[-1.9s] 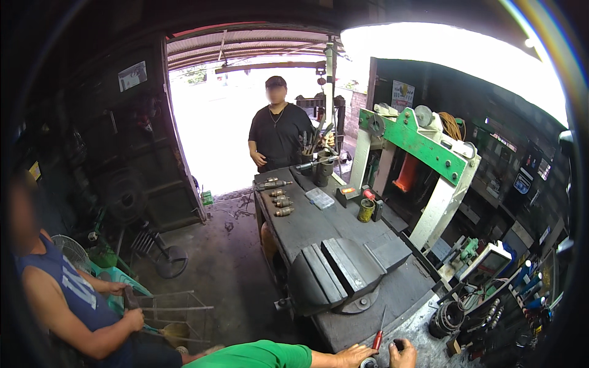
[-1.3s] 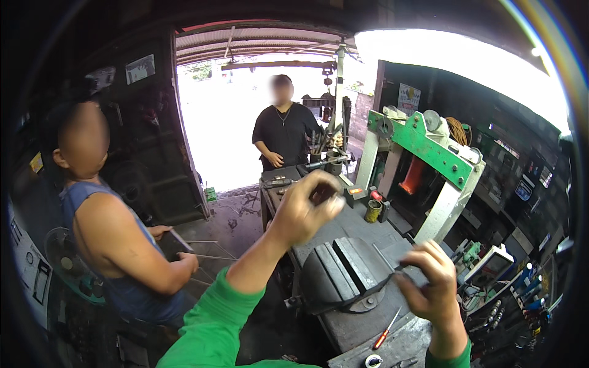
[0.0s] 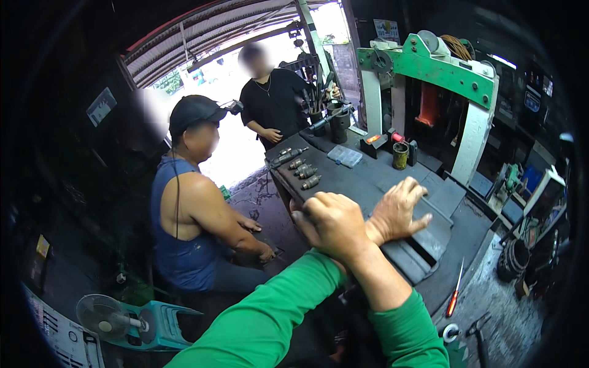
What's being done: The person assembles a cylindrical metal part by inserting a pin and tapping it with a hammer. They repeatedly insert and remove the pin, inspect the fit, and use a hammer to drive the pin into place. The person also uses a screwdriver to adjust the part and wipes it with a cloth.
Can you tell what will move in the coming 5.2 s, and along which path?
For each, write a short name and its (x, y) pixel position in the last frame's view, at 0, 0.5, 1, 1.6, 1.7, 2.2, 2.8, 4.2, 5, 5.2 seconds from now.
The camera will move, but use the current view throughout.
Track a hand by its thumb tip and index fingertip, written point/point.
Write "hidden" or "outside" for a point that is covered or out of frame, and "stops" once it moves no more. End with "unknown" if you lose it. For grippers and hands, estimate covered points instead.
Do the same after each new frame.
left hand: (429, 217)/(424, 192) (428, 207)/(418, 187) (430, 210)/(421, 192) (417, 199)/(410, 189) (411, 193)/(405, 186) (401, 188)/(396, 184) outside outside/(352, 365) (363, 344)/(366, 334) (415, 348)/(429, 323)
right hand: (300, 218)/(314, 215) outside (348, 343)/(359, 345) (381, 267)/(398, 275) (389, 268)/(404, 279) (380, 273)/(395, 286) (384, 258)/(396, 269) (366, 277)/(380, 281) (399, 356)/(408, 362) (453, 349)/(461, 348)

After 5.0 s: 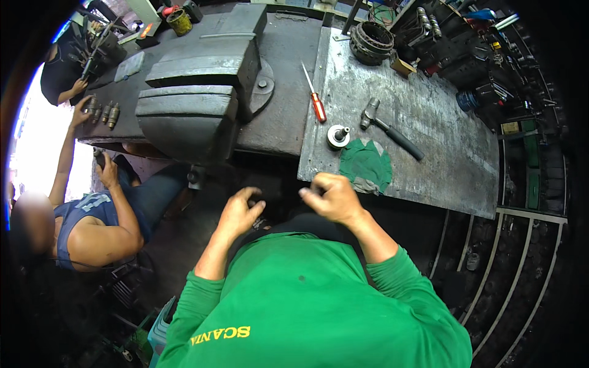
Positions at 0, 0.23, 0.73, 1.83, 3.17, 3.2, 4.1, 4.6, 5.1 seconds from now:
shiny metal cup ring: (338, 137) (338, 137) hidden (318, 182) (313, 270) (317, 258) (329, 165) stops
left hand: (263, 205)/(258, 193) (314, 173)/(307, 141) (341, 157)/(340, 122) (306, 194)/(300, 165) (268, 288)/(292, 269) (274, 273)/(297, 255) (323, 183)/(326, 169) (333, 155)/(329, 123) (328, 154)/(321, 128)
right hand: (302, 193)/(317, 192) (358, 151)/(368, 146) (373, 149)/(378, 145) (366, 156)/(364, 152) (324, 280)/(311, 249) (328, 268)/(316, 230) (361, 168)/(365, 159) (366, 172)/(371, 160) (389, 164)/(387, 152)

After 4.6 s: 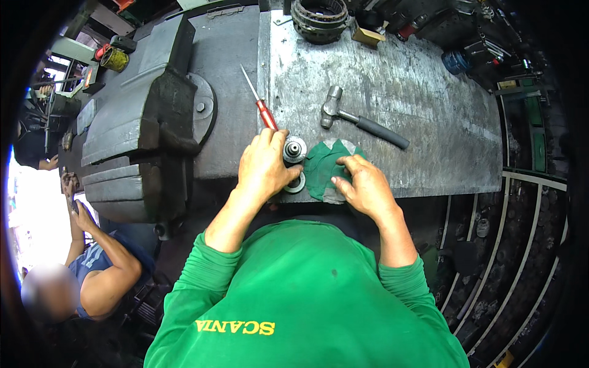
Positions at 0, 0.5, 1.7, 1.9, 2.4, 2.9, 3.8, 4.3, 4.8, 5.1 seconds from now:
green cloth rag: (329, 169) (329, 169) (329, 169) (329, 169) (329, 169) (329, 169) (328, 173) (378, 148) stops
dark splined flat ring: (294, 150) (293, 150) (296, 150) (294, 148) (265, 160) (288, 198) (286, 192) (337, 180) (341, 173) (341, 173)
left hand: (295, 168)/(283, 133) (289, 167)/(276, 139) (291, 164)/(280, 145) (295, 157)/(284, 139) (280, 168)/(250, 136) (293, 211)/(273, 174) (292, 200)/(271, 172) (332, 193)/(327, 160) (292, 203)/(274, 184) (292, 197)/(272, 180)
right hand: (337, 180)/(342, 163) (364, 164)/(361, 148) (351, 195)/(350, 180) (348, 185)/(343, 169) (345, 181)/(340, 161) (351, 183)/(348, 165) (342, 174)/(349, 146) (391, 150)/(398, 135) (386, 153)/(391, 135) (390, 157)/(398, 134)

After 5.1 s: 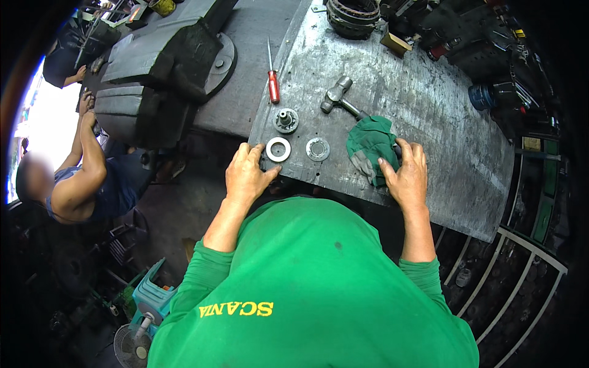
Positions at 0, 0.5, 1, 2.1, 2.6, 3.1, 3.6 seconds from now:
green cloth rag: (372, 147) (399, 133) (400, 124) stops
shiny metal cup ring: (278, 149) (298, 148) stops
flanged metal shaft: (285, 120) (285, 120) (285, 120) (300, 120) stops
left hand: (276, 169)/(262, 146) (292, 165)/(283, 145) (288, 143)/(266, 111) (300, 135)/(291, 106) (299, 134)/(294, 107) stops
right hand: (382, 160)/(398, 140) (410, 147)/(419, 140) (353, 152)/(360, 138) (312, 113)/(327, 127) (311, 123)/(326, 123) (316, 125)/(327, 120) (319, 124)/(330, 123)

